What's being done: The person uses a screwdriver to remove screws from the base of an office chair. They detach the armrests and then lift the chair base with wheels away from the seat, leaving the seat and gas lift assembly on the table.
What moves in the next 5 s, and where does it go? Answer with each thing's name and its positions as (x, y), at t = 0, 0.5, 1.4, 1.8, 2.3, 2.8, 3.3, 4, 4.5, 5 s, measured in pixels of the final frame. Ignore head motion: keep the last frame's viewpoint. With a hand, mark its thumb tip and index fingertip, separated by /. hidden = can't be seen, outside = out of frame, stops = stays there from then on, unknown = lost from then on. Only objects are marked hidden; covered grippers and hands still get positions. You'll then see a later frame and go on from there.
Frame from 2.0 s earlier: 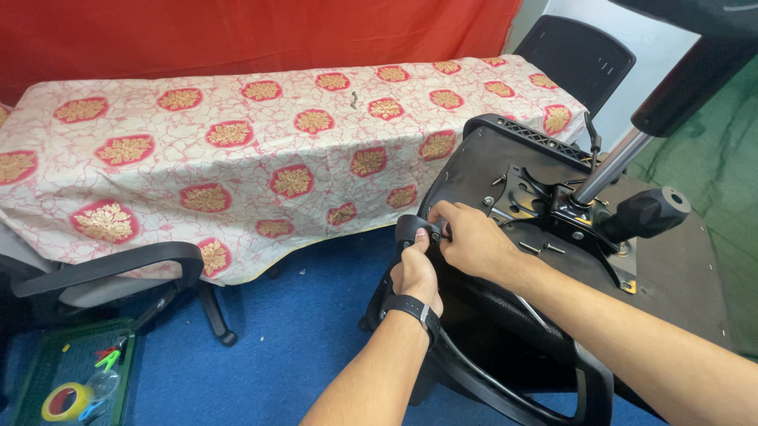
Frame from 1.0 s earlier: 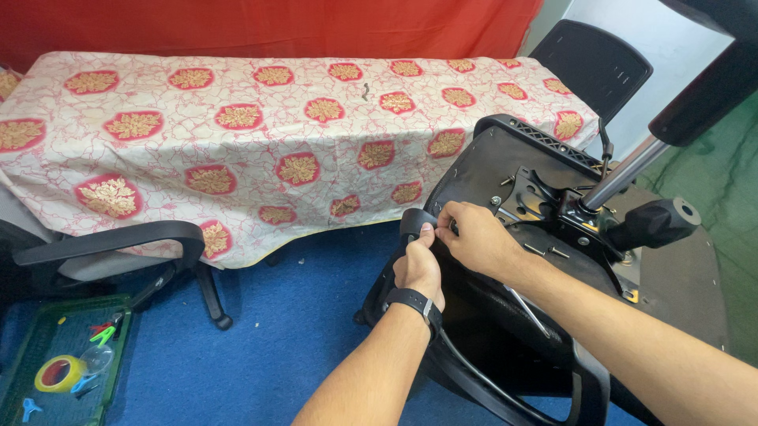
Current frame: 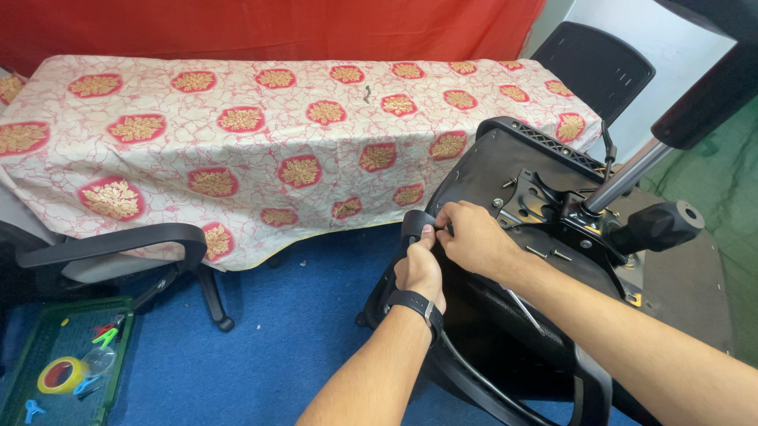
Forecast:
black-handled screwdriver: (516, 298) (517, 299) (507, 293) (503, 291) (531, 261) (550, 269) (554, 245) (588, 200) (610, 205) (645, 205)
wheeled chair base with gas lift: (705, 99) (705, 99) (705, 99) (705, 99) (705, 99) (705, 99) (705, 99) (705, 99) (723, 109) (720, 99)
silver screw: hidden hidden hidden hidden (476, 213) (505, 218) (513, 231) stops
left hand: (427, 225)/(422, 251) (427, 223)/(423, 248) (426, 226)/(423, 251) (426, 225)/(422, 251) (427, 224)/(423, 254) (427, 227)/(431, 258) (433, 228)/(407, 268) (454, 231)/(417, 268) (449, 219)/(413, 252) (502, 260)/(451, 286)
right hand: (442, 233)/(443, 225) (444, 236)/(443, 226) (442, 237)/(441, 228) (439, 233)/(440, 225) (483, 220)/(485, 215) (507, 224)/(510, 224) (526, 195)/(530, 176) (596, 181)/(608, 154) (605, 184)/(620, 156) (646, 178)/(654, 157)

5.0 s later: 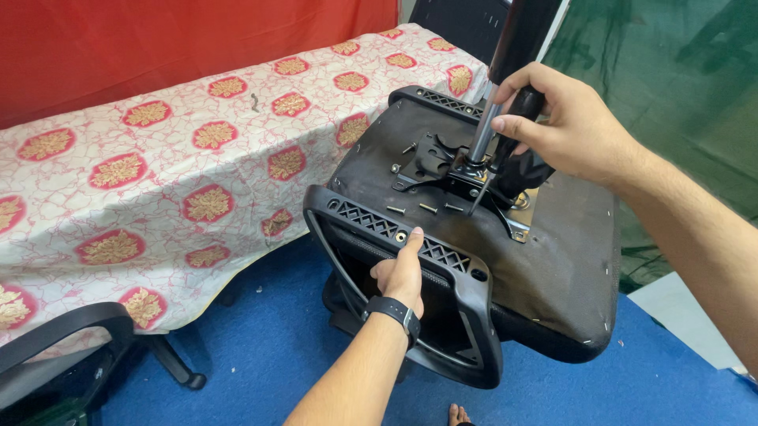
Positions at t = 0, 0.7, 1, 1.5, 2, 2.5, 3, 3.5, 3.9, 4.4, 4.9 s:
black-handled screwdriver: (506, 147) (533, 148) (559, 150) (611, 147) (634, 131) (637, 121) (617, 131) (615, 131) (611, 122) (618, 118) (633, 106)
black office chair seat with armrests: (474, 215) (466, 220) (461, 219) (458, 219) (466, 223) (473, 213) (466, 221) (452, 223) (443, 222) (447, 225) (442, 214)
wheeled chair base with gas lift: (523, 35) (522, 38) (523, 41) (513, 37) (507, 32) (501, 26) (472, 31) stops
left hand: (420, 231)/(387, 268) (405, 224)/(371, 255) (393, 212)/(360, 242) (372, 191)/(332, 213) (415, 175)/(402, 169) (480, 225)/(481, 224) (554, 205)/(553, 200) (564, 193)/(554, 184) (551, 185)/(545, 181) (563, 194)/(547, 180) (559, 188)/(540, 173)
right hand: (497, 122)/(500, 101) (533, 113)/(536, 99) (561, 106)/(564, 97) (625, 80)/(626, 96) (654, 80)/(657, 88) (655, 88)/(660, 77) (626, 105)/(630, 94) (622, 108)/(626, 95) (620, 97)/(620, 87) (627, 92)/(629, 83) (647, 75)/(648, 62)

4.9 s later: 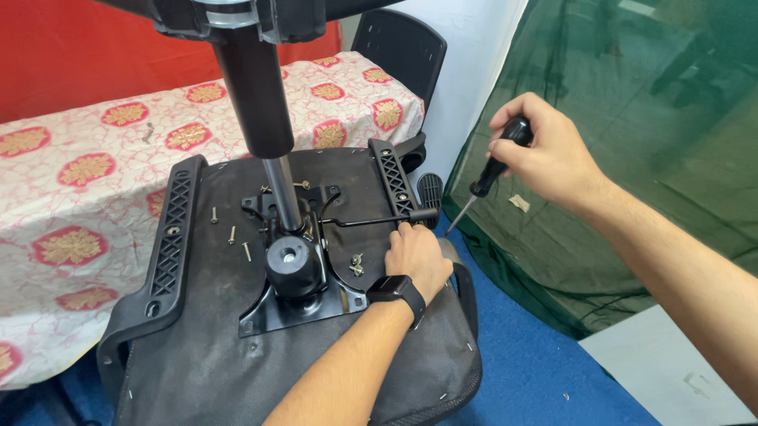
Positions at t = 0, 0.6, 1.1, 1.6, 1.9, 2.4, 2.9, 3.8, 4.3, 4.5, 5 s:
black-handled screwdriver: (487, 178) (520, 249) (510, 294) (515, 298) (512, 315) (488, 365) (466, 425) (463, 238) (420, 265) (415, 271) (404, 275)
black office chair seat with armrests: (298, 290) (299, 301) (304, 299) (306, 300) (300, 300) (290, 291) (261, 282) (269, 287) (277, 290) (274, 292) (278, 276)
wheeled chair base with gas lift: (257, 99) (257, 99) (257, 99) (271, 106) (275, 105) (276, 107) (249, 116) (247, 108) (253, 117) (253, 116) (262, 101)
left hand: (436, 258)/(420, 239) (395, 276)/(398, 255) (406, 285)/(406, 270) (409, 288)/(408, 272) (401, 297)/(402, 285) (377, 311)/(385, 297) (400, 272)/(401, 266) (385, 284)/(379, 290) (383, 291)/(378, 300) (386, 288)/(370, 291) (326, 271)/(305, 267)
right hand: (495, 143)/(499, 128) (475, 207)/(473, 200) (451, 273)/(450, 237) (441, 289)/(460, 256) (434, 305)/(464, 279) (415, 331)/(455, 308) (397, 378)/(419, 380) (468, 208)/(488, 185) (418, 242)/(431, 214) (411, 247)/(424, 216) (398, 252)/(409, 217)

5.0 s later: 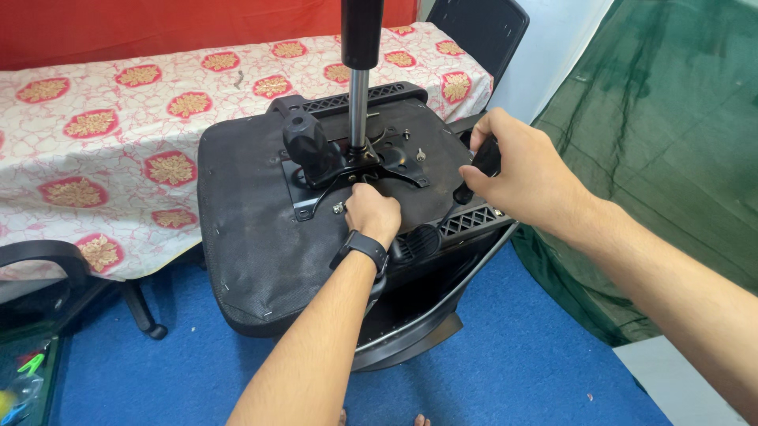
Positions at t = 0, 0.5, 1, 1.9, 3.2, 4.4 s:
black-handled screwdriver: (468, 189) (467, 185) (485, 164) (455, 219) (436, 229) (436, 229)
black office chair seat with armrests: (341, 201) (338, 198) (343, 200) (368, 212) (360, 215) (360, 215)
wheeled chair base with gas lift: (361, 33) (349, 28) (341, 25) (367, 25) (352, 11) outside
left hand: (385, 200)/(367, 195) (360, 192)/(361, 191) (338, 179)/(337, 184) (339, 136)/(331, 119) (334, 59)/(320, 36) outside
right hand: (464, 173)/(481, 142) (462, 164)/(478, 135) (495, 126)/(511, 118) (449, 210)/(458, 202) (311, 112)/(327, 107) (228, 49)/(230, 22)

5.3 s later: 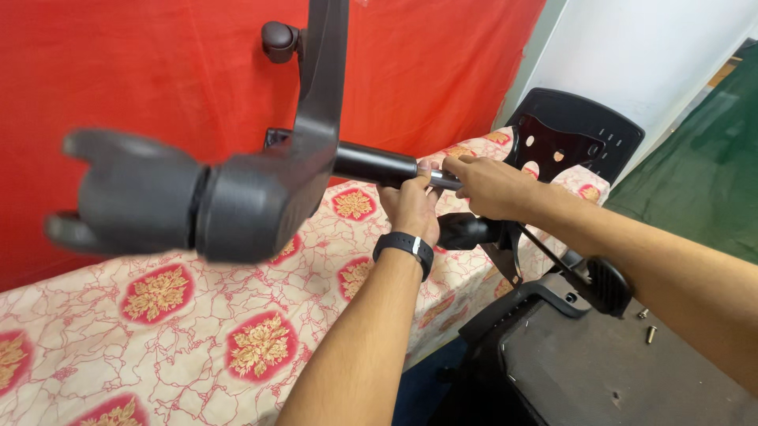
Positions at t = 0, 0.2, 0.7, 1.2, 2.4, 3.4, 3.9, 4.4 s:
black-handled screwdriver: (698, 369) (698, 369) (698, 369) (698, 369) (698, 369) (698, 369) (698, 369) outside
black office chair seat with armrests: (628, 367) (628, 367) (628, 367) (628, 367) (628, 367) (628, 367) (628, 367) (648, 393)
wheeled chair base with gas lift: (373, 164) (358, 177) (326, 215) (319, 241) (329, 255) (327, 243) stops
left hand: (428, 167)/(399, 160) (413, 174)/(393, 170) (377, 204)/(365, 200) (363, 222)/(362, 218) (373, 241)/(367, 237) (404, 240)/(406, 239) (540, 276)/(548, 275) (672, 398)/(667, 384)
right hand: (466, 197)/(455, 178) (451, 201)/(440, 184) (415, 214)/(400, 195) (401, 226)/(388, 210) (408, 242)/(397, 228) (436, 253)/(431, 236) (594, 294)/(596, 291) outside

